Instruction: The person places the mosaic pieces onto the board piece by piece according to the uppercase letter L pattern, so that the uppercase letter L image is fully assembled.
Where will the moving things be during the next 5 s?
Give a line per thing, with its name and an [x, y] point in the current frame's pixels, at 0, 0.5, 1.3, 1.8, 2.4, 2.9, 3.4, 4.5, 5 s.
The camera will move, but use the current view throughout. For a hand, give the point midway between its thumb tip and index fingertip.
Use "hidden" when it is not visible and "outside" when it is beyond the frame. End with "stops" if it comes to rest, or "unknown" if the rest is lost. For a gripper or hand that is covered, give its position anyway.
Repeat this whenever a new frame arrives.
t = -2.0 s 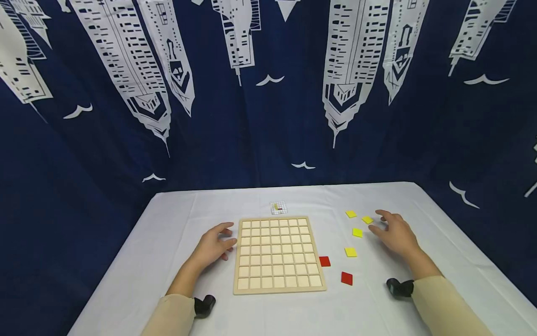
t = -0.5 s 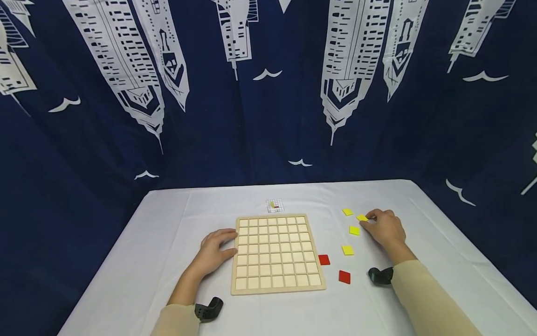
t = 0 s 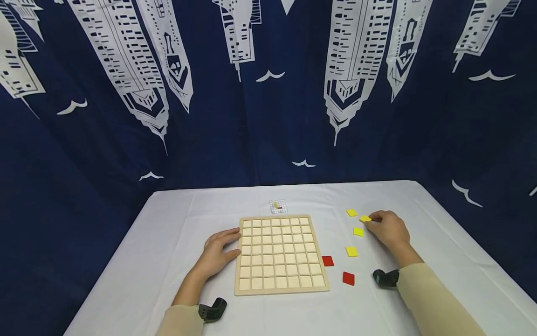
yellow square tile: [365, 219] [351, 211] [310, 211] [284, 220] [275, 226] [268, 230] stops
right hand: [375, 222] [360, 214] [319, 211] [293, 220] [282, 228] [276, 230] [275, 230] [281, 222] [304, 207]

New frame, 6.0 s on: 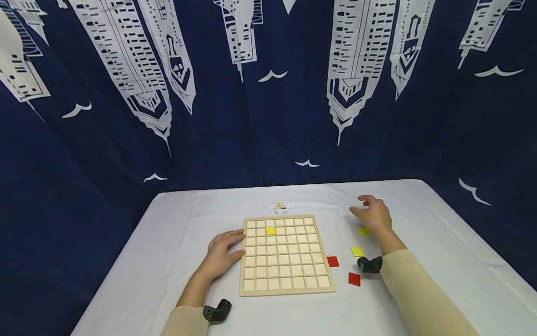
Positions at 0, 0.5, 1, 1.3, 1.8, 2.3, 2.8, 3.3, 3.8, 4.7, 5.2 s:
yellow square tile: [356, 212] [356, 212] [355, 213] [355, 213] [354, 214] [346, 210] [333, 207] [321, 216] [301, 225] [274, 237] [271, 239]
right hand: [362, 204] [365, 212] [364, 215] [365, 216] [363, 216] [354, 211] [342, 209] [329, 217] [309, 225] [281, 238] [279, 240]

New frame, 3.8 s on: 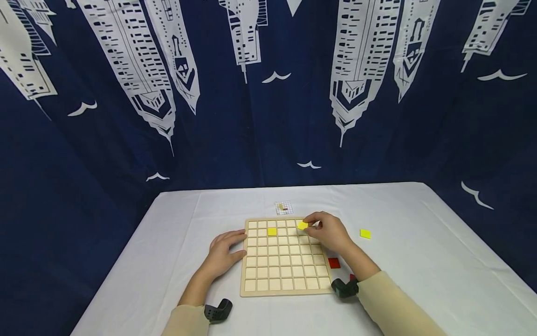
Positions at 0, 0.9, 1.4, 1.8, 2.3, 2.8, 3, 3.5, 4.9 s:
yellow square tile: [303, 226] [276, 238] stops
right hand: [311, 226] [283, 238] [280, 240] [280, 240] [281, 240] [287, 231] [293, 225] [316, 220] [365, 227]

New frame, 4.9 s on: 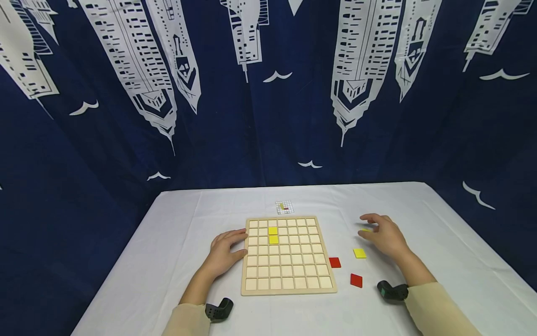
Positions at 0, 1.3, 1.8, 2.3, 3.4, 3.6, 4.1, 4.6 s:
yellow square tile: [365, 232] [365, 232] [352, 231] [335, 229] [285, 241] [279, 246] [274, 248] [274, 248]
right hand: [366, 227] [369, 235] [357, 234] [338, 230] [288, 243] [282, 246] [278, 248] [278, 249]

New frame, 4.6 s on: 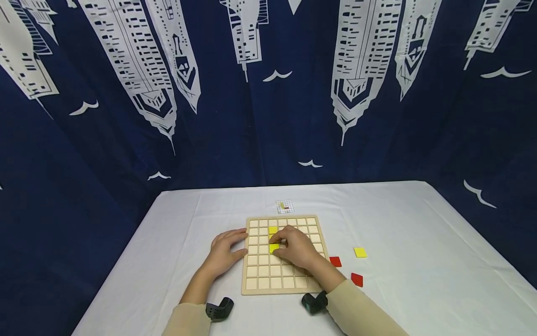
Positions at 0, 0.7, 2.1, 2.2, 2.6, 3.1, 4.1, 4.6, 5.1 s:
yellow square tile: [360, 252] [360, 252] [360, 252] [360, 252] [360, 252] [359, 250] [357, 247] [346, 244] [325, 244]
right hand: [278, 248] [287, 238] [350, 235] [352, 238] [359, 249] [361, 252] [359, 249] [349, 245] [328, 244]

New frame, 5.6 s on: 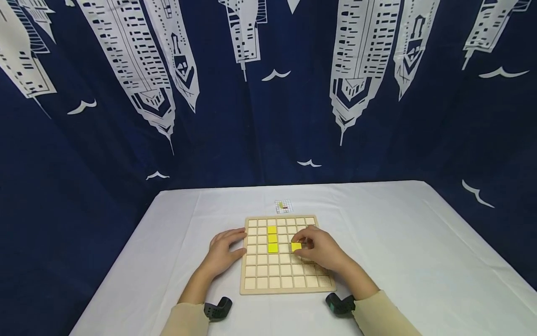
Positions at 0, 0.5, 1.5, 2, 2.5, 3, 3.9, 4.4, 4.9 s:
yellow square tile: [296, 246] [278, 255] [273, 257] stops
right hand: [300, 248] [280, 258] [276, 259] [277, 258] [286, 252] [310, 242] [338, 258] stops

